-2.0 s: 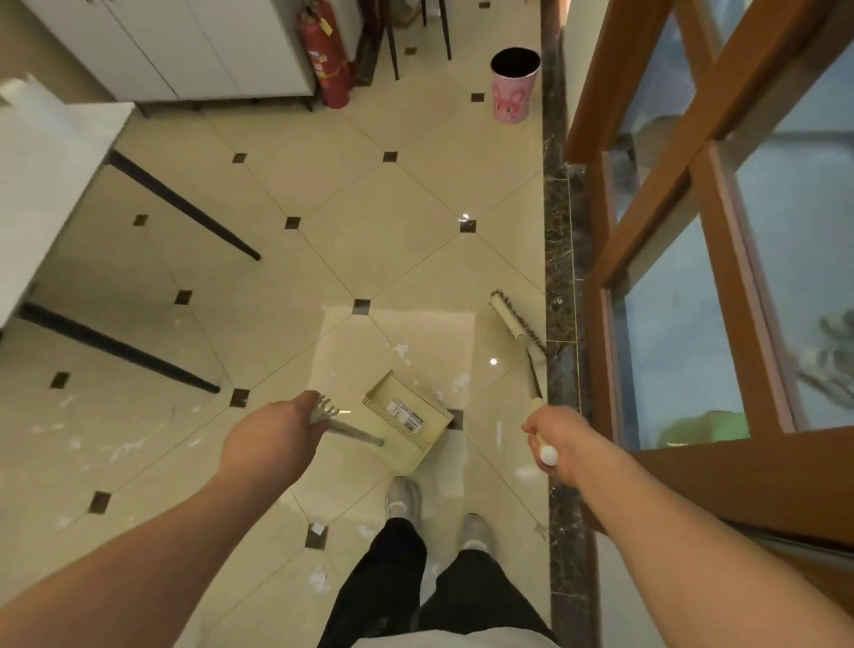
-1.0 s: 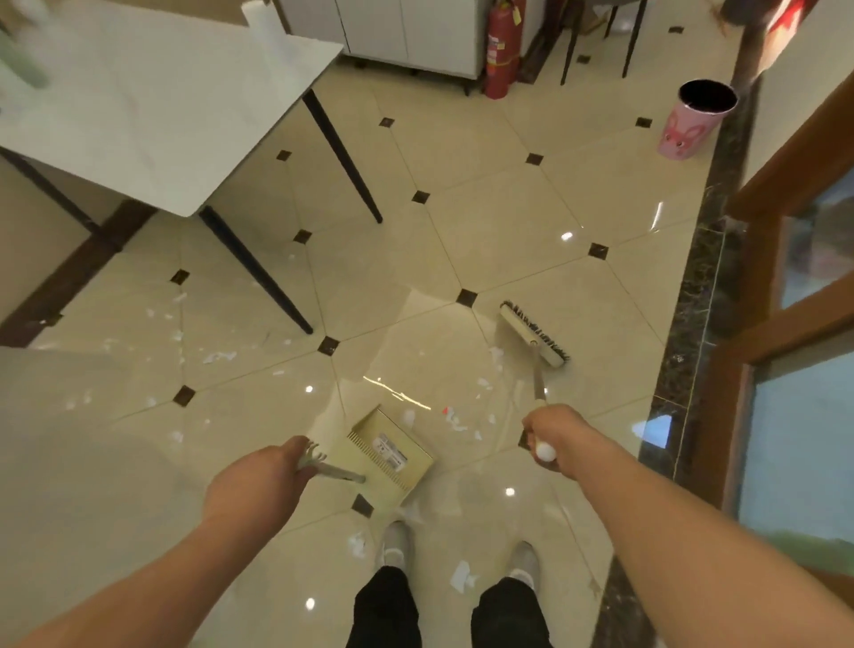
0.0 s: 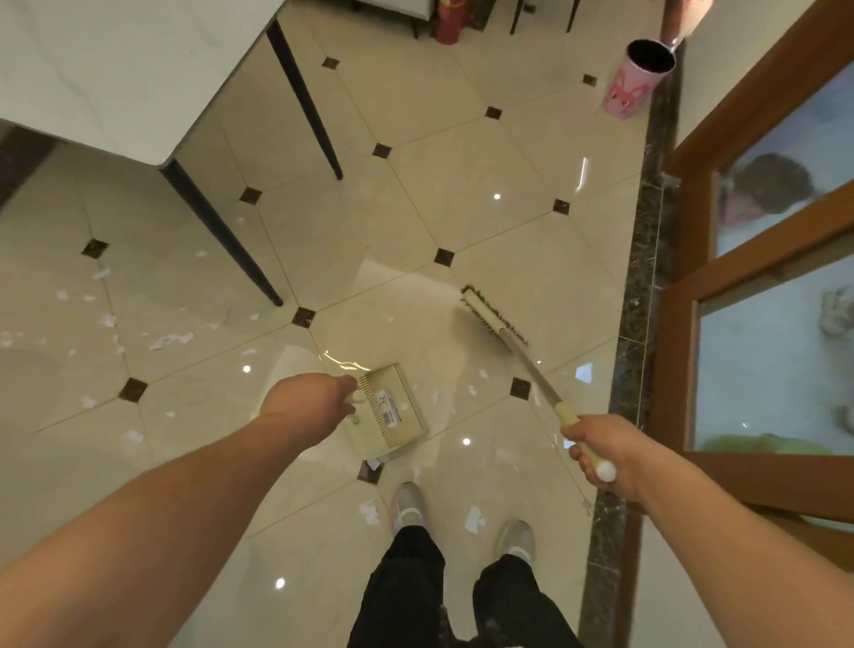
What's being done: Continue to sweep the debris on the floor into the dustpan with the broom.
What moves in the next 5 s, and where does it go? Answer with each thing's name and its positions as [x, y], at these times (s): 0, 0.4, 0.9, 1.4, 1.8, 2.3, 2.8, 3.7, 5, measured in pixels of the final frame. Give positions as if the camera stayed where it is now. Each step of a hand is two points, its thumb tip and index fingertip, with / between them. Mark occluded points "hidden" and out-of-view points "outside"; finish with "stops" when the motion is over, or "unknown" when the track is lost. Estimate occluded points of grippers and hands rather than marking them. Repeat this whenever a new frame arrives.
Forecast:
cream long-handled dustpan: [383, 410] [441, 428] [524, 466] [585, 534] [577, 552] [457, 533] [327, 521] outside [247, 596]
cream broom with dark bristles: [502, 327] [566, 416] [657, 434] [685, 549] [657, 477] [489, 499] [402, 479] outside outside
left hand: [351, 400]/[348, 387] [410, 406]/[407, 387] [483, 441]/[474, 426] [539, 496]/[530, 484] [518, 520]/[504, 496] [422, 499]/[413, 483] [292, 511]/[288, 492] outside/[238, 641] [153, 574]/[164, 544]
right hand: [566, 434]/[564, 431] [570, 493]/[568, 489] [722, 582]/[710, 576] outside [680, 606]/[673, 599] [583, 625]/[578, 616] [435, 586]/[436, 581] outside outside

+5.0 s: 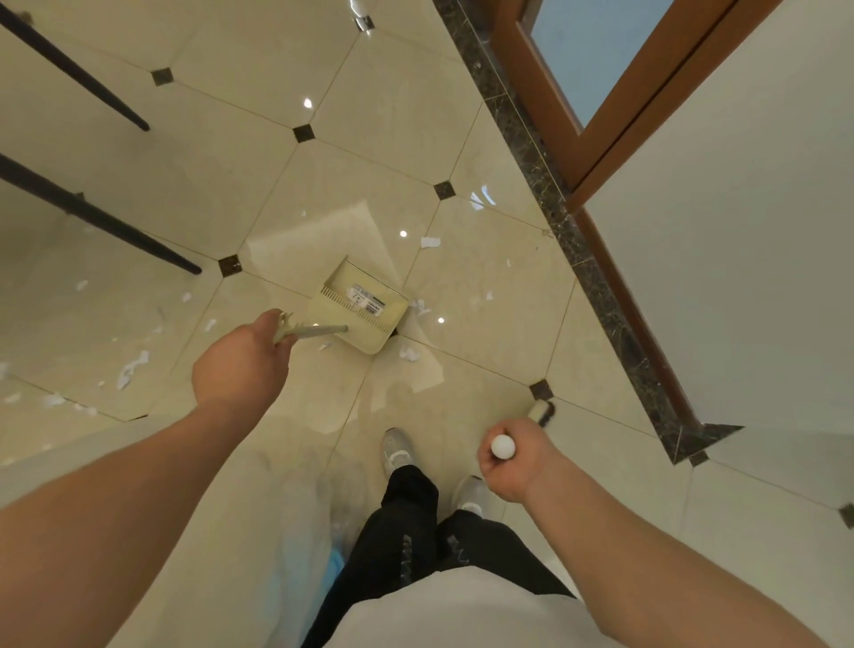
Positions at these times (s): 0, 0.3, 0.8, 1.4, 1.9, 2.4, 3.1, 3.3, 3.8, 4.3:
cream long-handled dustpan: [362, 306] [360, 309] [360, 290] [385, 353] [386, 344] [404, 330] [360, 359] [341, 382] [313, 389] [279, 403]
cream broom with dark bristles: [538, 415] [481, 338] [527, 223] [418, 258] [430, 230] [481, 274] [457, 271] [418, 316] [313, 276] [273, 362]
pile of white paper scraps: [419, 315] [419, 315] [419, 315] [406, 303] [383, 340] [402, 329] [359, 354] [344, 375] [326, 374] [293, 391]
left hand: [285, 330]/[275, 320] [281, 329]/[271, 319] [281, 326]/[266, 321] [326, 383]/[307, 375] [331, 357]/[320, 358] [347, 341]/[336, 332] [290, 377]/[277, 374] [284, 398]/[273, 384] [263, 408]/[252, 402] [222, 433]/[204, 423]
right hand: [486, 444]/[497, 432] [436, 379]/[446, 369] [513, 294]/[505, 286] [507, 340]/[502, 343] [543, 301]/[544, 304] [518, 358]/[513, 357] [481, 342]/[477, 341] [444, 402]/[442, 397] [394, 350]/[395, 348] [386, 383]/[390, 381]

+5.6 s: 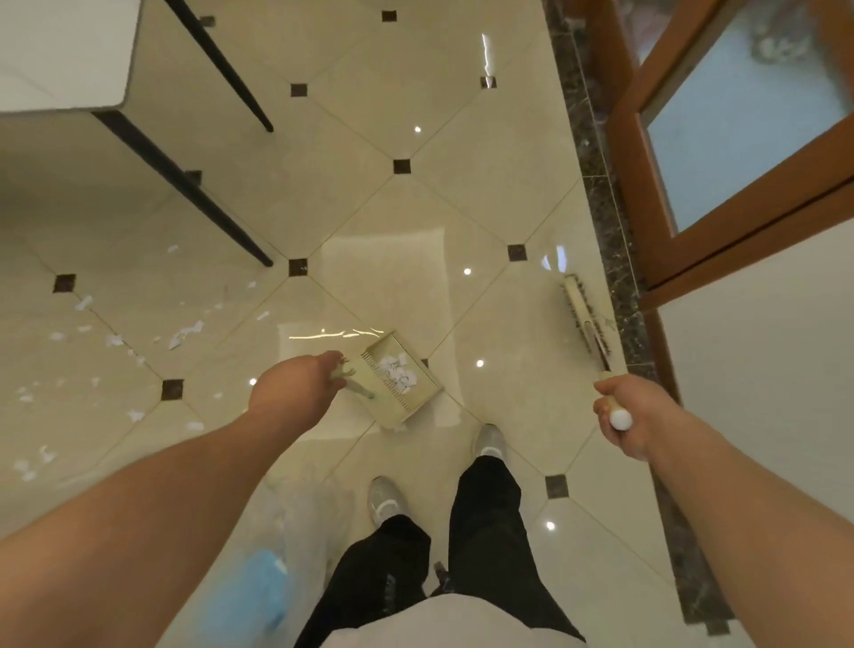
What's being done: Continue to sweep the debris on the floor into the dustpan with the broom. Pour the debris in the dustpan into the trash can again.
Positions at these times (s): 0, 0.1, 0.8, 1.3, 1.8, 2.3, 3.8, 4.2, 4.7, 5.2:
cream long-handled dustpan: [394, 381] [413, 375] [493, 315] [367, 272] [309, 228] [311, 228] outside outside outside outside
cream broom with dark bristles: [587, 325] [615, 328] [550, 229] [456, 164] [329, 160] [343, 125] outside outside outside outside
pile of white paper scraps: [398, 373] [413, 368] [477, 316] [365, 278] [317, 244] [320, 244] outside outside outside outside
left hand: [343, 373]/[337, 357] [359, 374]/[352, 361] [442, 311]/[431, 305] [326, 271]/[318, 272] [264, 231]/[257, 224] [268, 234]/[260, 239] outside outside outside outside
right hand: [595, 391]/[593, 389] [597, 386]/[597, 381] [599, 321]/[594, 324] [503, 217]/[504, 217] [390, 195]/[392, 200] [412, 180]/[415, 183] outside outside outside outside

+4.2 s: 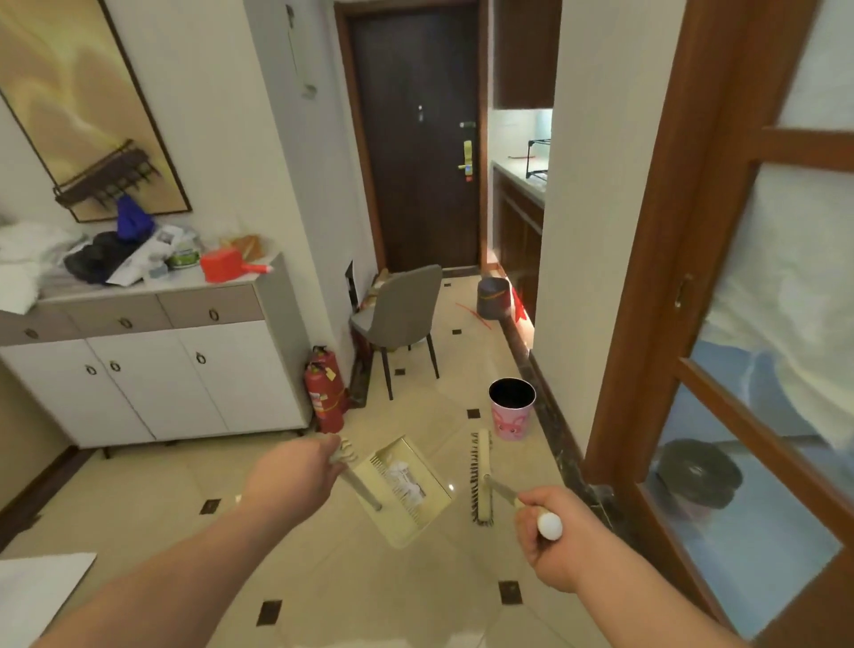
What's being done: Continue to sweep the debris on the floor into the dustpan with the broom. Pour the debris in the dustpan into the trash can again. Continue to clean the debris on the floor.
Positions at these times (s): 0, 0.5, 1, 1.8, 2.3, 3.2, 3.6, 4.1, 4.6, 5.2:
cream long-handled dustpan: [399, 490] [457, 333] [511, 286] [531, 283] [533, 281] [536, 279] [511, 282] [419, 345] outside outside
cream broom with dark bristles: [484, 478] [515, 338] [541, 287] [558, 283] [558, 286] [560, 288] [545, 283] [448, 301] [289, 542] outside
pile of white paper scraps: [404, 482] [462, 345] [510, 300] [532, 313] [535, 324] [535, 324] [535, 324] hidden hidden hidden
left hand: [350, 460]/[337, 453] [435, 323]/[434, 319] [483, 295]/[497, 289] [519, 300]/[519, 296] [513, 298]/[520, 294] [510, 293]/[522, 288] [486, 288]/[497, 280] [399, 340]/[393, 339] outside outside
right hand: [512, 500]/[516, 505] [529, 365]/[533, 368] [547, 308]/[545, 310] [561, 299]/[561, 299] [561, 299]/[562, 302] [562, 300]/[561, 305] [547, 300]/[545, 303] [458, 323]/[458, 321] [310, 538]/[311, 531] outside

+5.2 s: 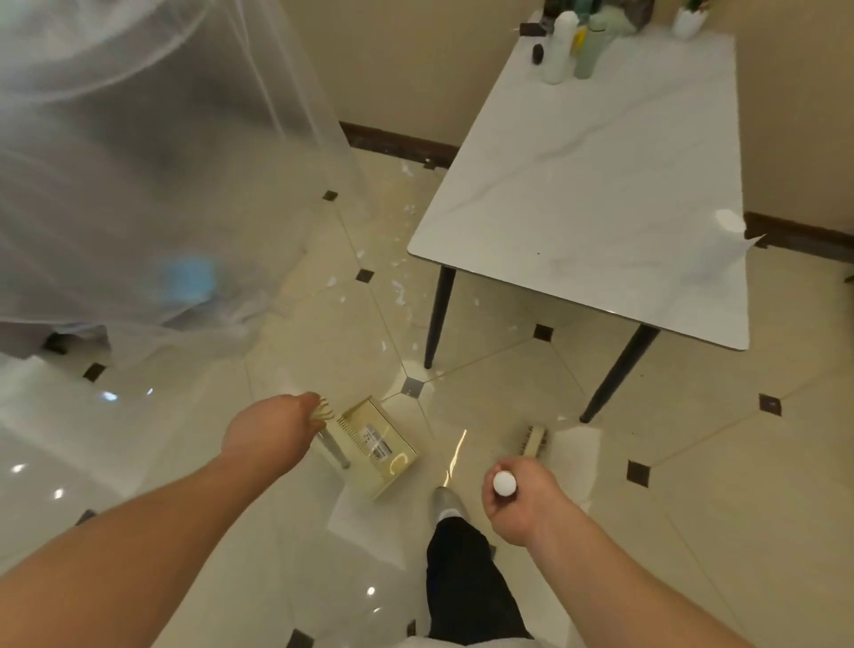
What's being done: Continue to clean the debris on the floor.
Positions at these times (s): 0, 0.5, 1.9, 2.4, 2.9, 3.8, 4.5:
cream long-handled dustpan: [370, 448] [318, 319] [268, 131] [234, 79] [243, 89] [245, 82] [258, 77]
cream broom with dark bristles: [532, 446] [391, 318] [349, 123] [266, 125] [268, 167] [297, 125] [297, 82]
pile of white paper scraps: hidden [365, 223] [338, 114] [424, 227] stops
left hand: [325, 417]/[314, 412] [264, 296]/[250, 296] [230, 110]/[226, 112] [206, 74]/[198, 76] [208, 83]/[198, 86] [211, 68]/[204, 69] [234, 67]/[231, 70]
right hand: [489, 467]/[489, 465] [357, 349]/[363, 347] [337, 142]/[342, 142] [288, 139]/[290, 141] [306, 158]/[308, 157] [329, 121]/[331, 119] [333, 88]/[330, 81]

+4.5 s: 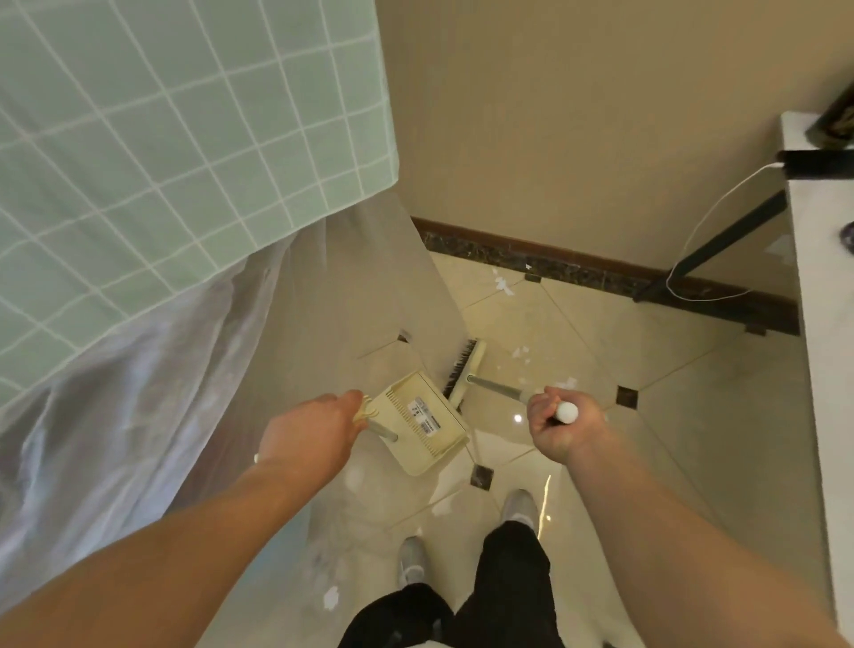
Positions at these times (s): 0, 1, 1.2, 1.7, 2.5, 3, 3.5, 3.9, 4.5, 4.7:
cream long-handled dustpan: [418, 424] [508, 362] [478, 362] [455, 335] [525, 283] [557, 302] [520, 316] [518, 343] [559, 369] [568, 376]
cream broom with dark bristles: [467, 375] [487, 273] [487, 298] [514, 270] [559, 219] [626, 260] [596, 304] [645, 335] [758, 543] [737, 491]
pile of white paper scraps: [550, 382] [550, 382] [550, 382] [550, 382] [550, 382] [550, 382] [558, 390] [574, 415] stops
left hand: [370, 415]/[357, 406] [472, 355]/[460, 347] [450, 356]/[442, 349] [436, 323]/[430, 320] [492, 284]/[485, 279] [528, 279]/[521, 276] [504, 297]/[499, 291] [516, 313]/[514, 304] [543, 338]/[537, 326] [553, 343]/[546, 332]
right hand: [542, 390]/[548, 395] [541, 300]/[550, 303] [546, 315]/[550, 317] [587, 289]/[599, 297] [602, 263]/[596, 267] [665, 324]/[659, 325] [618, 390]/[604, 392] [664, 463]/[645, 460] [688, 534]/[682, 535] [644, 484]/[641, 478]

